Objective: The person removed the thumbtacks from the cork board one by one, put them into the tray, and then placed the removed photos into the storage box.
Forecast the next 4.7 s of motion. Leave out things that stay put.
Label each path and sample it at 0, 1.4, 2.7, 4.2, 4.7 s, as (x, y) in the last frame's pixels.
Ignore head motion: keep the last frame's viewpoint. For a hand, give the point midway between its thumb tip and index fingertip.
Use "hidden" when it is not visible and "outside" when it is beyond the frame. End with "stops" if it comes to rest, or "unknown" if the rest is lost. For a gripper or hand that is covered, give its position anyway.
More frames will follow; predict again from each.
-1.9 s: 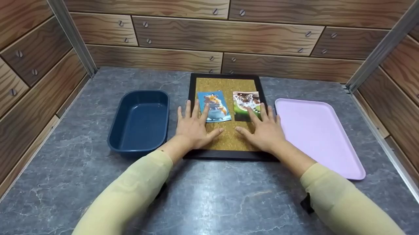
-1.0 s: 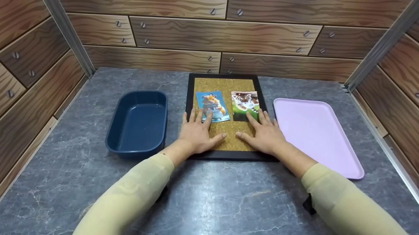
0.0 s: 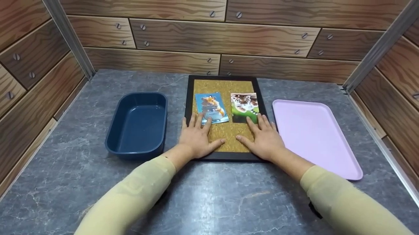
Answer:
black-framed cork board: (225, 116) (226, 121) (226, 128) hidden (226, 131)

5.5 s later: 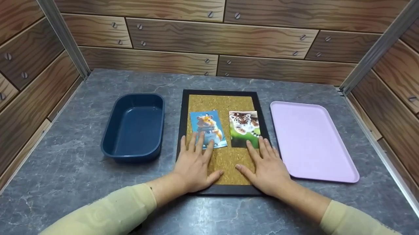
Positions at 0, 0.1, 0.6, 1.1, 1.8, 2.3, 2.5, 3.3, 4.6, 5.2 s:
left hand: (224, 157) (227, 157) (235, 158) (238, 159) unknown

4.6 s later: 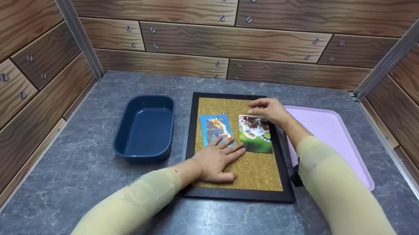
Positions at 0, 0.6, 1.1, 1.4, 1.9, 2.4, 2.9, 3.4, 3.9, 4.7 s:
right hand: (254, 112) (252, 116) (252, 120) stops

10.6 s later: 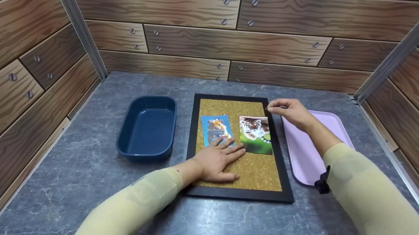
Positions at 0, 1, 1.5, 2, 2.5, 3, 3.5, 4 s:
small silver thumbtack: (266, 108) (280, 108) (288, 111) (294, 115) (299, 120) (301, 126) (300, 129) (302, 132)
right hand: (272, 113) (286, 113) (293, 115) (298, 119) (303, 124) (304, 130) (304, 133) (306, 134)

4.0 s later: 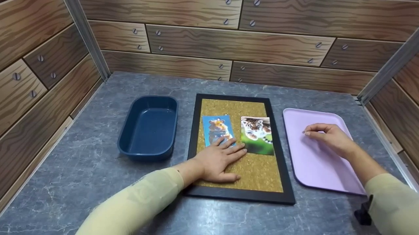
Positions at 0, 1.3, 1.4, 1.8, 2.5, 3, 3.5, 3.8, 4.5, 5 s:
small silver thumbtack: (304, 133) (300, 139) stops
right hand: (308, 135) (304, 141) (304, 141) (303, 141) (304, 141) (305, 139) (304, 136) (306, 132) (291, 121) (282, 119)

